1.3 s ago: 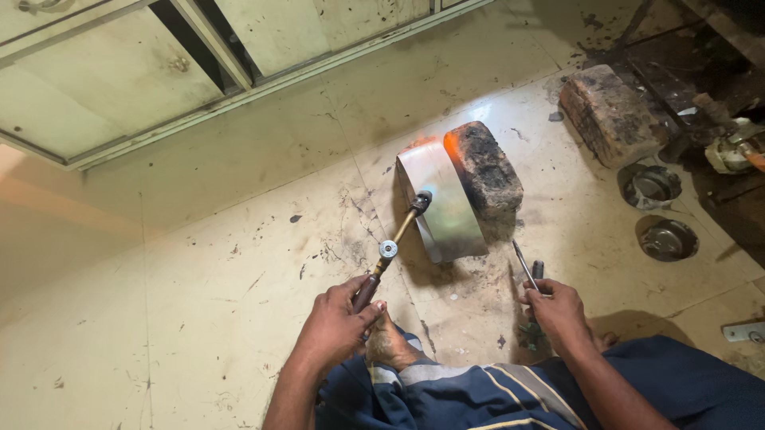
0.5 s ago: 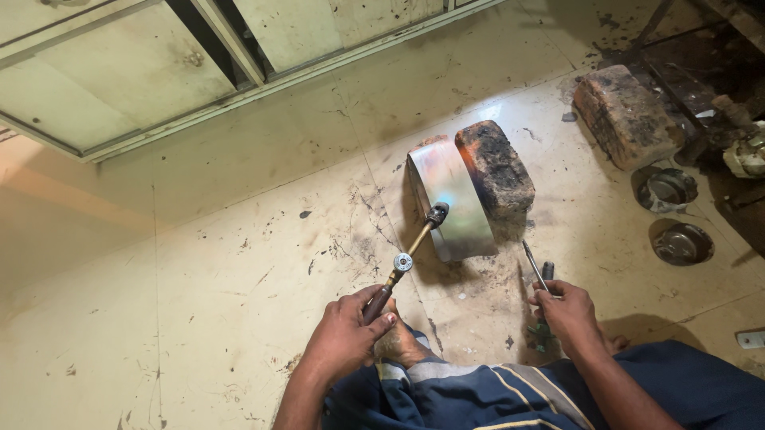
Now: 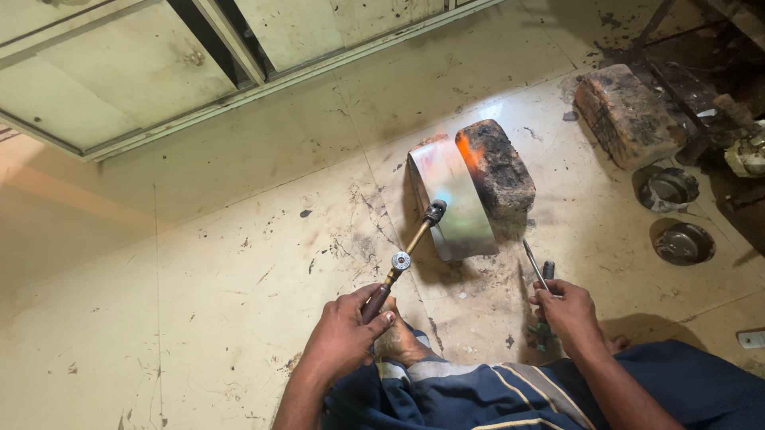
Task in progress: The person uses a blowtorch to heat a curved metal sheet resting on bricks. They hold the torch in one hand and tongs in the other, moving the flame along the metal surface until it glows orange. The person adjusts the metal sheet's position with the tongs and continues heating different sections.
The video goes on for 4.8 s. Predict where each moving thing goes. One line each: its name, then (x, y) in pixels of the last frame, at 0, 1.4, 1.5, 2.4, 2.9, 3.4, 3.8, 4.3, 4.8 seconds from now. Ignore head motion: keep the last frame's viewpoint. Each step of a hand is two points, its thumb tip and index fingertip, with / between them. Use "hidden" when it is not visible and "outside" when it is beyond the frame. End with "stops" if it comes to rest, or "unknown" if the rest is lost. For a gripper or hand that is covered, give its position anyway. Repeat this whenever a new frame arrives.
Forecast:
brass blowtorch with wooden handle: (402, 260) (385, 229) (385, 224) (400, 242) (404, 257) (404, 261) (393, 246) (382, 209) (381, 218)
left hand: (394, 315)/(382, 292) (384, 282)/(367, 260) (385, 276)/(370, 256) (394, 297)/(378, 274) (396, 310)/(382, 287) (397, 314)/(384, 292) (388, 301)/(370, 278) (386, 262)/(377, 256) (384, 269)/(372, 252)

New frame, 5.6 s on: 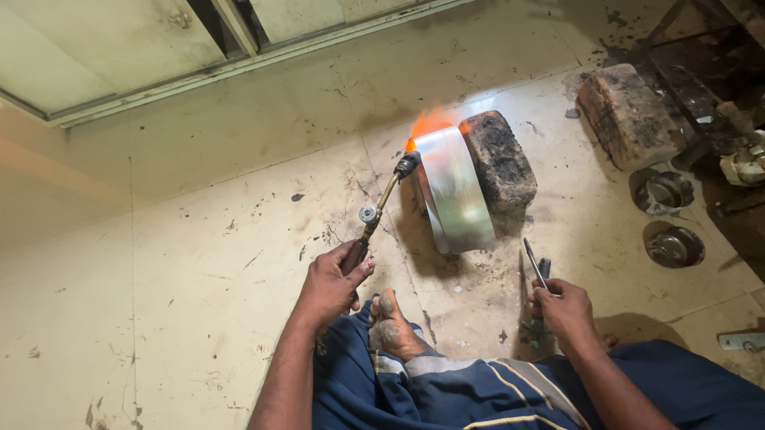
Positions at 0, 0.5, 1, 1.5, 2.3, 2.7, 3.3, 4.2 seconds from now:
brass blowtorch with wooden handle: (371, 217) (382, 210) (396, 217) (398, 245) (413, 271) (422, 268) (428, 266) (436, 279)
thin steel tongs: (535, 266) (533, 265) (535, 264) (520, 260) (493, 278) (508, 266) (508, 266) (542, 258)
curved metal sheet: (453, 190) (453, 190) (453, 190) (453, 190) (453, 190) (464, 185) (466, 183) (472, 182)
left hand: (375, 265)/(364, 245) (383, 258)/(375, 240) (392, 267)/(383, 248) (392, 295)/(378, 267) (400, 323)/(387, 294) (407, 323)/(392, 294) (414, 319)/(396, 288) (422, 332)/(404, 301)
right hand: (538, 289)/(533, 285) (535, 288)/(530, 284) (536, 287)/(531, 282) (519, 279)/(517, 280) (503, 299)/(504, 298) (516, 290)/(512, 289) (516, 285)/(514, 283) (540, 276)/(536, 276)

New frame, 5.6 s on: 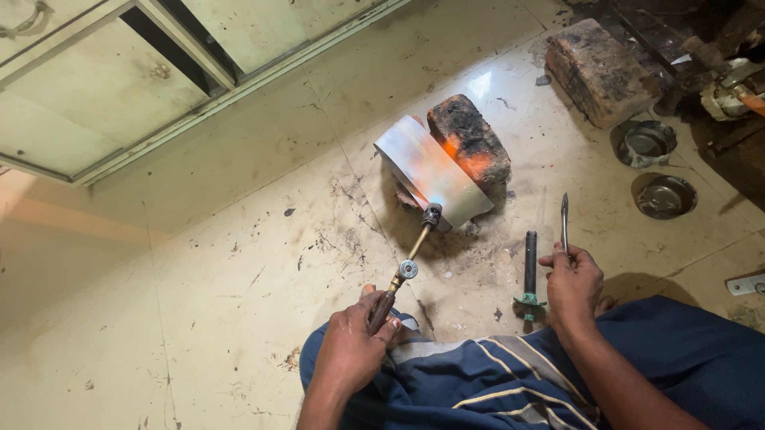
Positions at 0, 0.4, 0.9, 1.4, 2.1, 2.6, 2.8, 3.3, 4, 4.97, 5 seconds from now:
brass blowtorch with wooden handle: (408, 270) (408, 271) (396, 254) (389, 244) (399, 252) (392, 241) (394, 247) (394, 249) (419, 287) (422, 294) (422, 294)
thin steel tongs: (564, 227) (565, 226) (564, 227) (563, 227) (562, 226) (562, 226) (561, 227) (561, 227) (580, 223) (620, 224) (627, 221)
left hand: (398, 323)/(379, 299) (397, 322)/(381, 296) (388, 307)/(371, 283) (384, 297)/(367, 275) (392, 304)/(374, 279) (388, 293)/(367, 271) (389, 300)/(372, 278) (389, 301)/(371, 279) (407, 336)/(390, 309) (408, 344)/(393, 312) (408, 345)/(393, 313)
right hand: (556, 246)/(552, 247) (557, 245)/(553, 247) (558, 246)/(554, 246) (556, 246)/(552, 248) (556, 247)/(551, 249) (556, 247)/(551, 249) (555, 248)/(551, 249) (555, 247)/(551, 249) (570, 247)/(567, 243) (601, 247)/(603, 237) (606, 246)/(607, 237)

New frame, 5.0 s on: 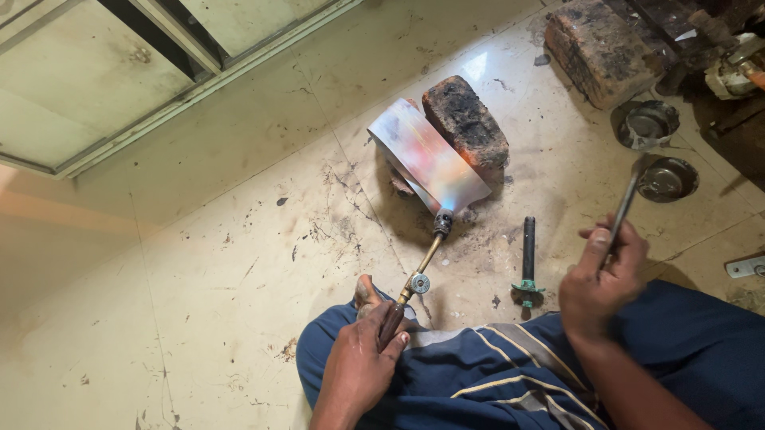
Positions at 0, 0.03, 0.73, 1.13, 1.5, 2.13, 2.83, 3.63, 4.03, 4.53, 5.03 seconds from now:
brass blowtorch with wooden handle: (418, 283) (418, 283) (417, 283) (419, 283) (419, 282) (422, 280) (432, 269) (425, 265) (419, 259) (427, 264) (415, 258)
thin steel tongs: (623, 209) (631, 205) (716, 201) (714, 199) (712, 197) (705, 198) (702, 193) (698, 194) stops
left hand: (404, 334)/(389, 302) (404, 335)/(389, 303) (406, 331)/(388, 299) (407, 333)/(390, 301) (406, 332)/(389, 299) (409, 329)/(392, 297) (417, 320)/(400, 287) (413, 315)/(394, 286) (411, 310)/(389, 284) (415, 316)/(395, 284) (408, 308)/(386, 283)
right hand: (603, 232)/(605, 222) (608, 232)/(609, 223) (679, 239)/(678, 226) (679, 237)/(675, 225) (678, 236)/(673, 225) (674, 235)/(669, 224) (668, 233)/(664, 223) stops

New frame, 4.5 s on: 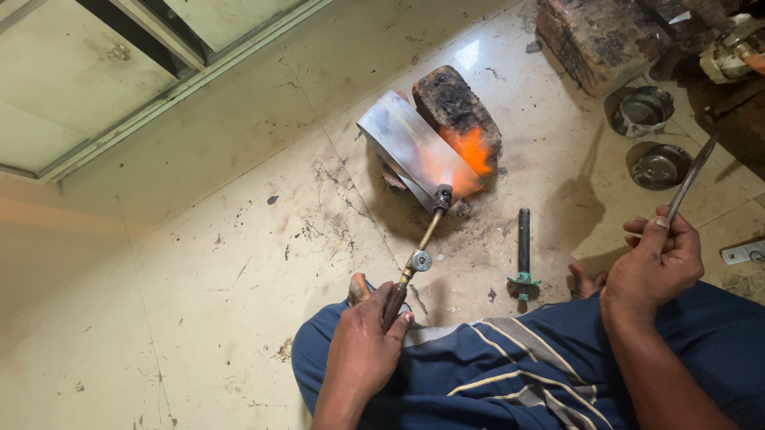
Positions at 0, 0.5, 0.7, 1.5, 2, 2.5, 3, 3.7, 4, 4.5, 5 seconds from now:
brass blowtorch with wooden handle: (420, 260) (407, 254) (421, 267) (398, 262) (380, 252) (377, 244) (388, 264) (356, 199) (354, 201) (367, 220) (375, 239)
left hand: (408, 313)/(389, 281) (401, 305)/(379, 280) (406, 320)/(387, 287) (390, 317)/(372, 288) (375, 307)/(356, 280) (373, 299)/(352, 277) (380, 318)/(360, 294) (363, 252)/(343, 235) (360, 256)/(343, 243) (369, 272)/(349, 252) (372, 294)/(354, 271)

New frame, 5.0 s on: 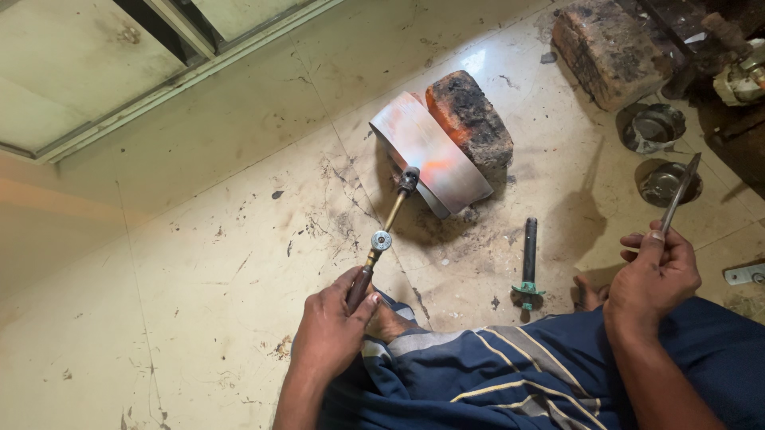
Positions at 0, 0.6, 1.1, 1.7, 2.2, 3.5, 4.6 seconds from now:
brass blowtorch with wooden handle: (380, 241) (407, 265) (421, 281) (420, 285) (419, 281) (363, 230) (340, 238)
thin steel tongs: (679, 196) (681, 195) (680, 196) (680, 196) (681, 194) (447, 242) (463, 217)
left hand: (375, 296)/(357, 273) (397, 319)/(378, 288) (405, 333)/(387, 300) (403, 338)/(386, 303) (402, 334)/(387, 300) (360, 283)/(344, 258) (339, 293)/(325, 269)
right hand: (654, 233)/(648, 225) (658, 232)/(651, 224) (658, 232)/(651, 225) (658, 231)/(651, 225) (658, 231)/(651, 224) (461, 266)/(460, 266) (459, 244)/(460, 242)

